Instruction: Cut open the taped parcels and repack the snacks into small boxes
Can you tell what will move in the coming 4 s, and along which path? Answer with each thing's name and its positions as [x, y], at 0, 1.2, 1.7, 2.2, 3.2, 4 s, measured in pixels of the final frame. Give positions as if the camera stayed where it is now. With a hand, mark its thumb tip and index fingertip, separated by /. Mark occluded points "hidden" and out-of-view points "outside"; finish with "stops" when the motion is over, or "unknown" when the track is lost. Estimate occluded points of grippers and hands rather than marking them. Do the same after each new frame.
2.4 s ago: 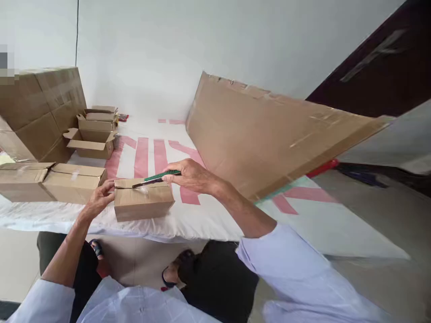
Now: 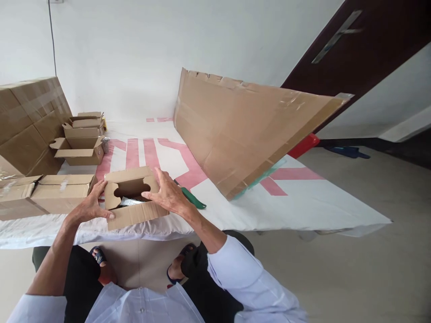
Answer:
small cardboard parcel box: [135, 198] [133, 199] [133, 196] [133, 199] [129, 200] [122, 203]
small cardboard parcel box: [63, 194] [70, 206] [53, 214] [46, 214] stops
left hand: [112, 215]/[109, 179] [80, 215]/[89, 186] [67, 220]/[74, 191] [122, 228]/[120, 184] [127, 219]/[118, 203] [130, 223]/[117, 190]
right hand: [143, 193]/[151, 168] [163, 187]/[163, 182] [162, 187]/[162, 182] [163, 194]/[163, 193] [134, 205]/[138, 207] [135, 213]/[132, 209]

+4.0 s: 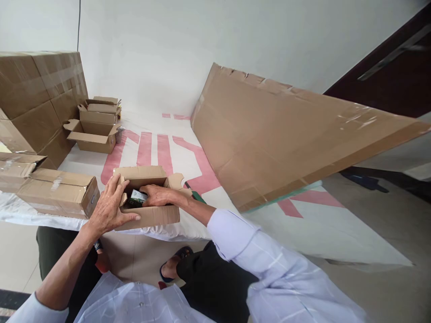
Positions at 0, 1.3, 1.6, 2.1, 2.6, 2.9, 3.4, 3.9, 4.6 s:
small cardboard parcel box: [145, 197] [160, 205] stops
green and white drink carton: [138, 197] [144, 164] [145, 165] [141, 165] [142, 159] [141, 148] stops
left hand: [140, 216]/[130, 180] [150, 177]/[146, 170] [153, 187]/[147, 174] [142, 188]/[148, 166] [141, 184]/[148, 158] [138, 170]/[144, 144] [136, 168]/[141, 142] [136, 167]/[140, 143] [138, 169]/[141, 147]
right hand: [144, 207]/[141, 202] [143, 174]/[140, 160] [143, 175]/[145, 160] [139, 182]/[140, 162] [137, 178]/[141, 157] [136, 165]/[140, 144] [136, 166]/[138, 142] [135, 165]/[138, 143] [132, 168]/[138, 143]

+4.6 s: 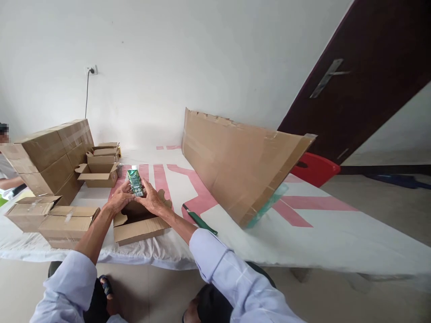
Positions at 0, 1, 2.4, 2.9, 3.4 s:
small cardboard parcel box: [141, 222] [141, 212] [88, 177] [94, 184] [100, 188]
green and white drink carton: [135, 181] [155, 171] hidden [116, 186] [117, 187]
left hand: [136, 197]/[138, 180] [148, 246]/[147, 231] [76, 192]/[75, 194] [82, 197]/[83, 197] [87, 199]/[90, 199]
right hand: [133, 197]/[136, 177] [154, 184]/[155, 180] unknown

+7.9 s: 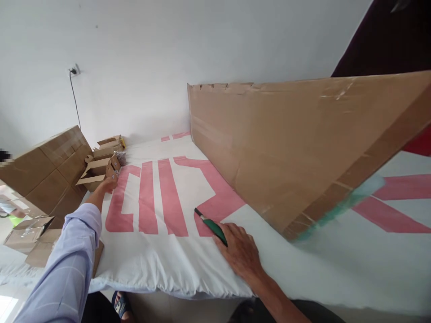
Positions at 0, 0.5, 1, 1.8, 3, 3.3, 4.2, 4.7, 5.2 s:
green utility knife: [212, 226] [217, 234] [216, 229] [217, 231] [232, 242] [231, 240] [195, 234] [153, 240] [148, 240]
small cardboard parcel box: [48, 249] [48, 249] [77, 247] [123, 244] [180, 246] [180, 246] [159, 254] [155, 260] [155, 259]
right hand: [217, 233]/[215, 227] [221, 241]/[225, 239] [222, 237]/[225, 235] [222, 240]/[226, 235] [225, 243]/[227, 238] [224, 241]/[226, 238] [197, 243]/[199, 243] [159, 244]/[162, 244] [151, 242]/[158, 245]

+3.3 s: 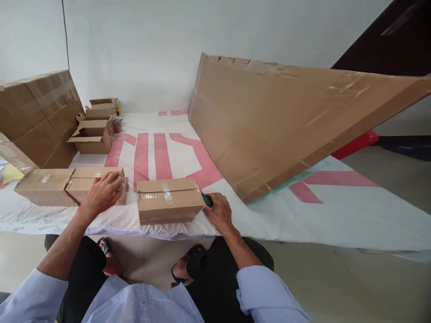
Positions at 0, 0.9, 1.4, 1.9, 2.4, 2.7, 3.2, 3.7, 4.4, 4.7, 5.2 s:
green utility knife: [207, 199] [185, 192] [152, 191] [143, 192] [154, 185] [162, 186] [165, 187] [196, 185] [198, 192] [206, 201] [206, 201]
small cardboard parcel box: [170, 200] [155, 205] [153, 207] [152, 207] [153, 206] [153, 206] [152, 206] [151, 205] [153, 202] [152, 200] [149, 203]
left hand: [117, 190]/[124, 185] [125, 199]/[124, 195] [125, 200]/[126, 196] [125, 201]/[126, 196] [126, 200]/[126, 194] [126, 200]/[126, 196] [126, 199]/[126, 195] [125, 198]/[129, 189] [127, 221]/[127, 177] [129, 219]/[129, 178] [126, 214]/[126, 177]
right hand: [201, 200]/[202, 198] [188, 197]/[186, 199] [165, 192]/[163, 194] [157, 191]/[160, 195] [168, 182]/[179, 189] [174, 184]/[182, 191] [174, 185]/[181, 191] [207, 184]/[199, 187] [203, 202]/[201, 193] [186, 192]/[188, 179] [170, 194]/[172, 173]

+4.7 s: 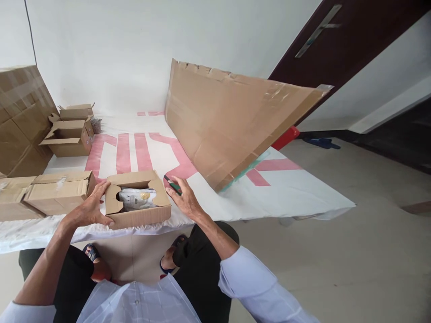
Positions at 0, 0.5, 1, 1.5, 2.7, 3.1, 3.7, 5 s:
white snack pouch: [137, 198] [137, 198] [137, 198] [137, 198] [128, 166] [107, 150] [116, 151] [116, 150]
left hand: [115, 222]/[112, 180] [112, 217]/[109, 179] [108, 216]/[123, 193] [115, 215]/[111, 196] [112, 183]/[110, 168] [103, 167]/[102, 160] [115, 162]/[107, 152] [114, 165]/[105, 154]
right hand: [167, 189]/[169, 177] [153, 192]/[153, 172] [165, 188]/[154, 185] [150, 194]/[151, 191] [149, 145]/[153, 151] [134, 151]/[136, 145] [128, 156]/[134, 160] [128, 159]/[133, 160]

